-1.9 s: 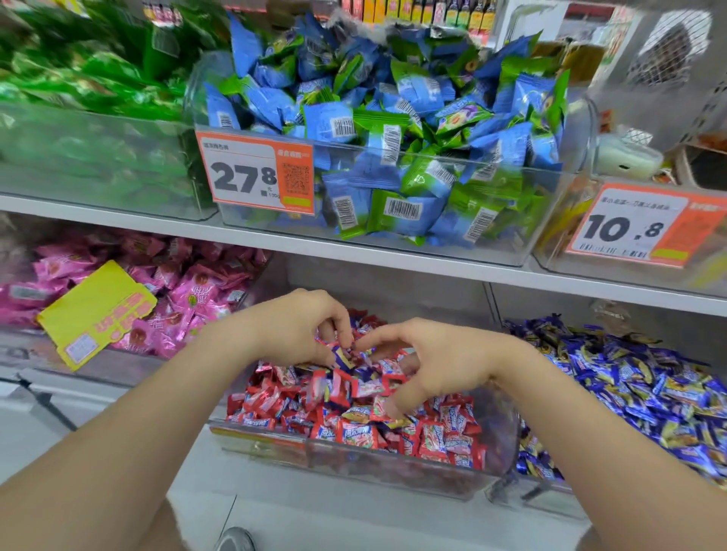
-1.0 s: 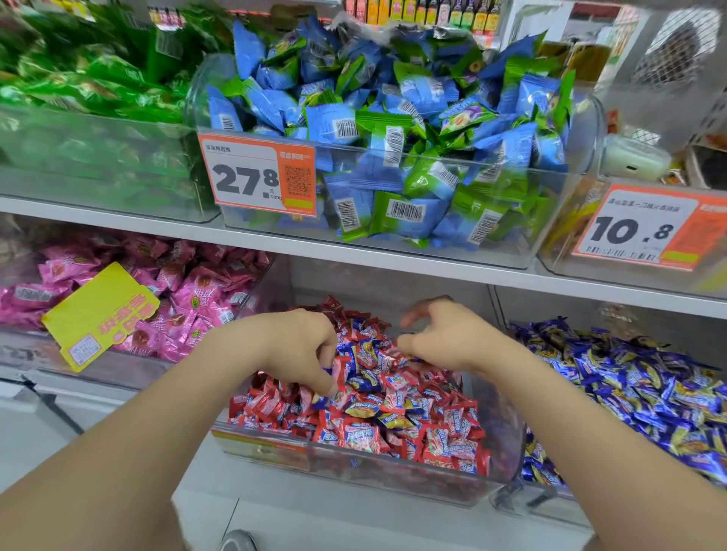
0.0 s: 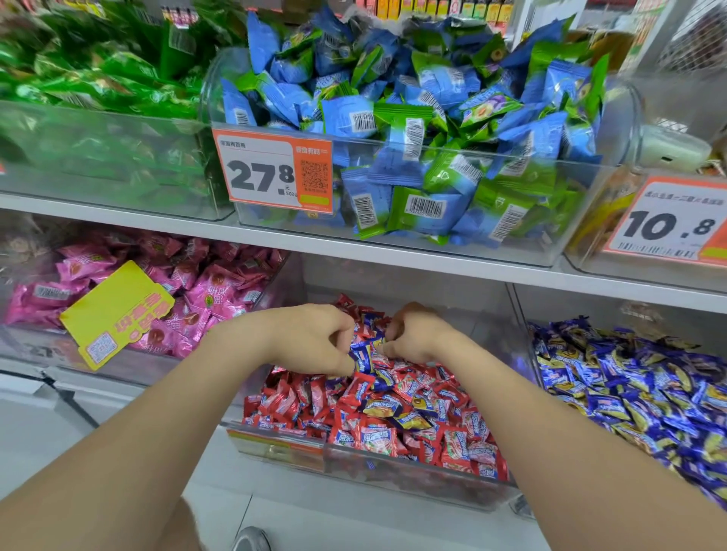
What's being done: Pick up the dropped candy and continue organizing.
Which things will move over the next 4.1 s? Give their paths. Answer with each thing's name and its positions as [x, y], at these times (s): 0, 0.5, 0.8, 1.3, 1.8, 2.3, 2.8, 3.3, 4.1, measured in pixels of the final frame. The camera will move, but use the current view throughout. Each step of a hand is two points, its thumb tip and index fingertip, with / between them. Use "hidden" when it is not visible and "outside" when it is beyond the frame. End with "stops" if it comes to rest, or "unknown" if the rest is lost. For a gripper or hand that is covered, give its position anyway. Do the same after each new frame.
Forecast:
bunch of blue wrapped candies: [360, 356] [354, 332] [350, 340] hidden hidden hidden hidden hidden [391, 363]
bunch of blue wrapped candies: [378, 347] [374, 330] [374, 329] [388, 345] [407, 364] [413, 344] [418, 328] [409, 329] [427, 321]
left hand: [347, 368]/[338, 358] [366, 326]/[341, 336] [366, 361]/[353, 350] [362, 294]/[356, 308] [376, 332]/[367, 320] [366, 320]/[357, 317] [373, 322]/[369, 315] [375, 305]/[360, 303] [404, 396]/[407, 380]
right hand: [375, 351]/[391, 345] [370, 341]/[378, 337] [384, 339]/[389, 340] [408, 318]/[412, 337] [369, 391]/[377, 378] [404, 327]/[450, 354] [408, 327]/[417, 340] [400, 336]/[403, 334] [415, 325]/[443, 339]

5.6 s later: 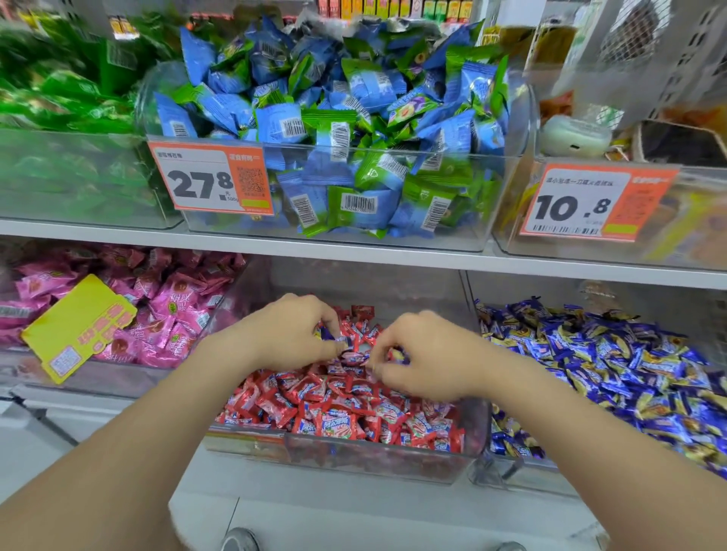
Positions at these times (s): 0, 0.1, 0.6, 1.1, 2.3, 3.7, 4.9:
bunch of blue wrapped candies: [329, 335] [345, 325] [568, 343] hidden hidden hidden hidden
bunch of blue wrapped candies: [396, 356] [432, 328] [593, 340] hidden hidden hidden hidden
left hand: [346, 345]/[334, 344] [366, 333]/[354, 336] [579, 349]/[574, 331] [587, 382]/[554, 339] [360, 422]/[369, 383] [295, 427]/[292, 365] [369, 451]/[334, 432]
right hand: [380, 366]/[380, 376] [411, 335]/[412, 353] [571, 346]/[552, 322] [609, 319]/[569, 315] [407, 377]/[401, 363] [372, 361]/[381, 342] [443, 349]/[417, 351]

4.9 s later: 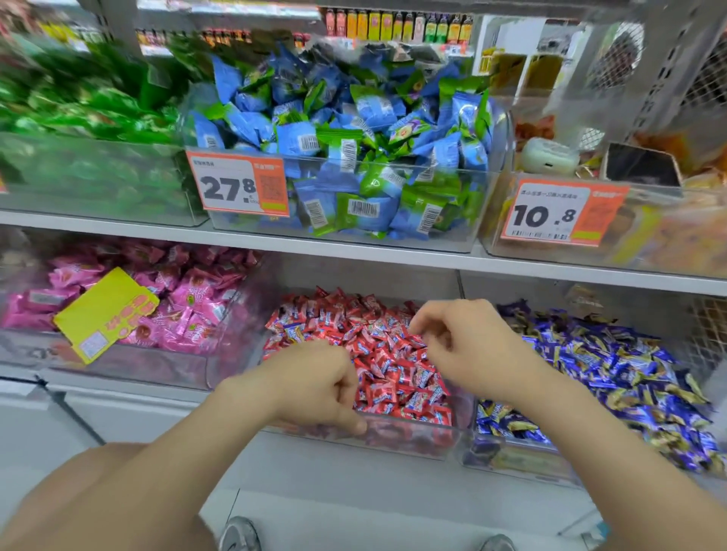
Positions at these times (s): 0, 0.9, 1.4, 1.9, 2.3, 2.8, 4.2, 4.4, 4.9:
blue and gold wrapped candy: [294, 333] [320, 325] hidden hidden hidden hidden hidden hidden hidden
red wrapped candy: hidden hidden hidden [475, 356] [452, 319] hidden hidden hidden hidden
left hand: [367, 428]/[336, 412] [317, 324]/[318, 320] [381, 349]/[383, 357] [414, 369]/[414, 375] [373, 368]/[354, 363] [319, 417]/[279, 404] [286, 329]/[319, 304] [329, 338]/[341, 334] [310, 396]/[298, 364]
right hand: [435, 339]/[412, 341] [354, 334]/[348, 323] [476, 328]/[471, 341] [473, 361]/[490, 355] [447, 320]/[441, 313] [378, 409]/[406, 402] [334, 369]/[335, 323] [321, 392]/[320, 377] [401, 345]/[389, 323]

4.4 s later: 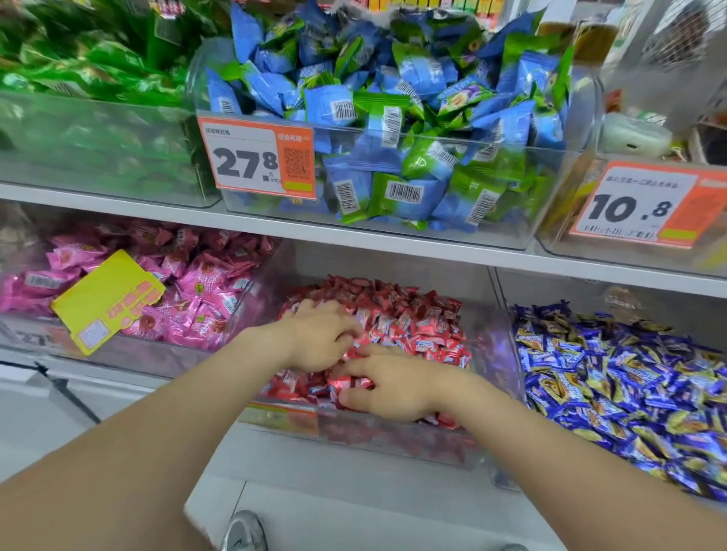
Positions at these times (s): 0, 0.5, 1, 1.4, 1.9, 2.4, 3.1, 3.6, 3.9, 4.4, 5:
blue and gold wrapped candy: hidden hidden hidden hidden hidden [469, 363] [461, 346] [455, 332] [510, 323] hidden hidden
left hand: [349, 336]/[361, 331] [328, 401]/[314, 363] [367, 353]/[386, 340] [394, 359]/[406, 342] [385, 370]/[396, 343] [442, 369]/[429, 366] [441, 380]/[442, 358] [455, 343]/[441, 299] [427, 333]/[437, 336] [457, 332]/[438, 348] [424, 348]/[421, 346]
right hand: [341, 397]/[338, 377] [430, 348]/[416, 322] [415, 387]/[378, 373] [475, 343]/[434, 363] [481, 312]/[450, 308] [488, 311]/[455, 310] [483, 314]/[459, 315] [460, 351]/[435, 320] [510, 308]/[533, 337] [528, 317]/[512, 328] [523, 318]/[522, 316]

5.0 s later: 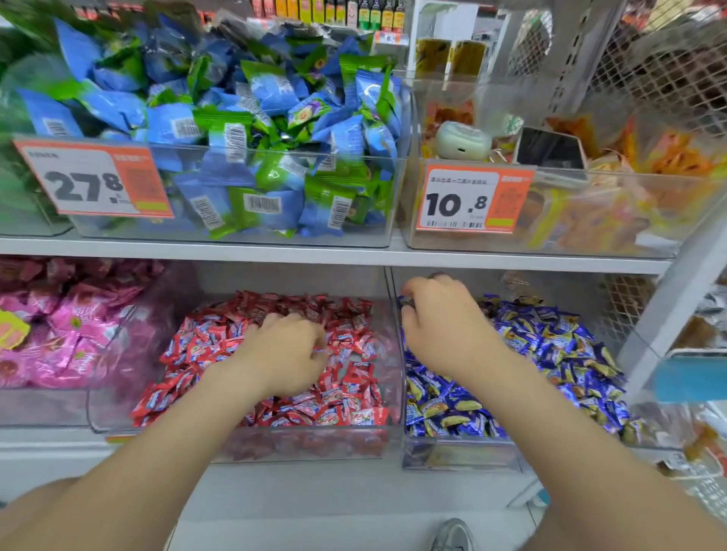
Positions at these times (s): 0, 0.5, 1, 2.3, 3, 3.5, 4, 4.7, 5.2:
left hand: [325, 349]/[325, 348] [268, 381]/[259, 373] [248, 339]/[244, 317] [154, 347]/[189, 343] [165, 400]/[164, 383] [131, 429]/[172, 377] [191, 415]/[198, 391] [247, 349]/[266, 332] [225, 376]/[263, 345]
right hand: [406, 309]/[408, 307] [271, 349]/[271, 300] [288, 386]/[272, 355] [235, 347]/[244, 324] [199, 399]/[210, 358] [227, 417]/[234, 375] [296, 370]/[286, 346] [270, 386]/[306, 348] [284, 375]/[279, 332]

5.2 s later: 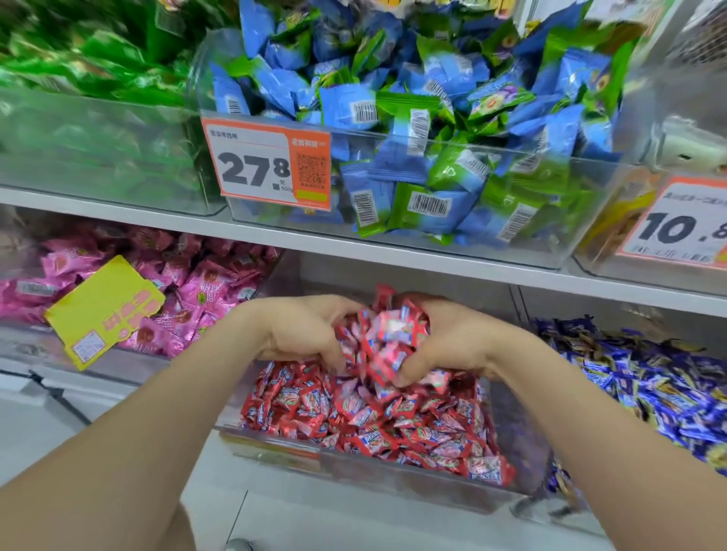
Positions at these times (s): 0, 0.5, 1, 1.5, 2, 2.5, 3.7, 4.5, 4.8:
handful of red wrapped candies: [383, 339] [378, 393] hidden hidden hidden hidden hidden hidden hidden
blue and gold wrapped candy: hidden [351, 352] [345, 352] hidden hidden hidden [353, 314] hidden hidden
left hand: [333, 376]/[370, 348] [335, 406]/[343, 367] [338, 360]/[355, 352] [329, 342]/[313, 335] [377, 383]/[358, 362] [355, 396]/[340, 377] [381, 321]/[380, 322] [476, 382]/[500, 382] [484, 447]/[462, 405]
right hand: [399, 389]/[390, 338] [396, 412]/[390, 374] [382, 399]/[382, 357] [368, 381]/[355, 361] [438, 340]/[413, 313] [382, 410]/[394, 371] [412, 324]/[400, 315] [603, 399]/[582, 339] [572, 382]/[532, 357]

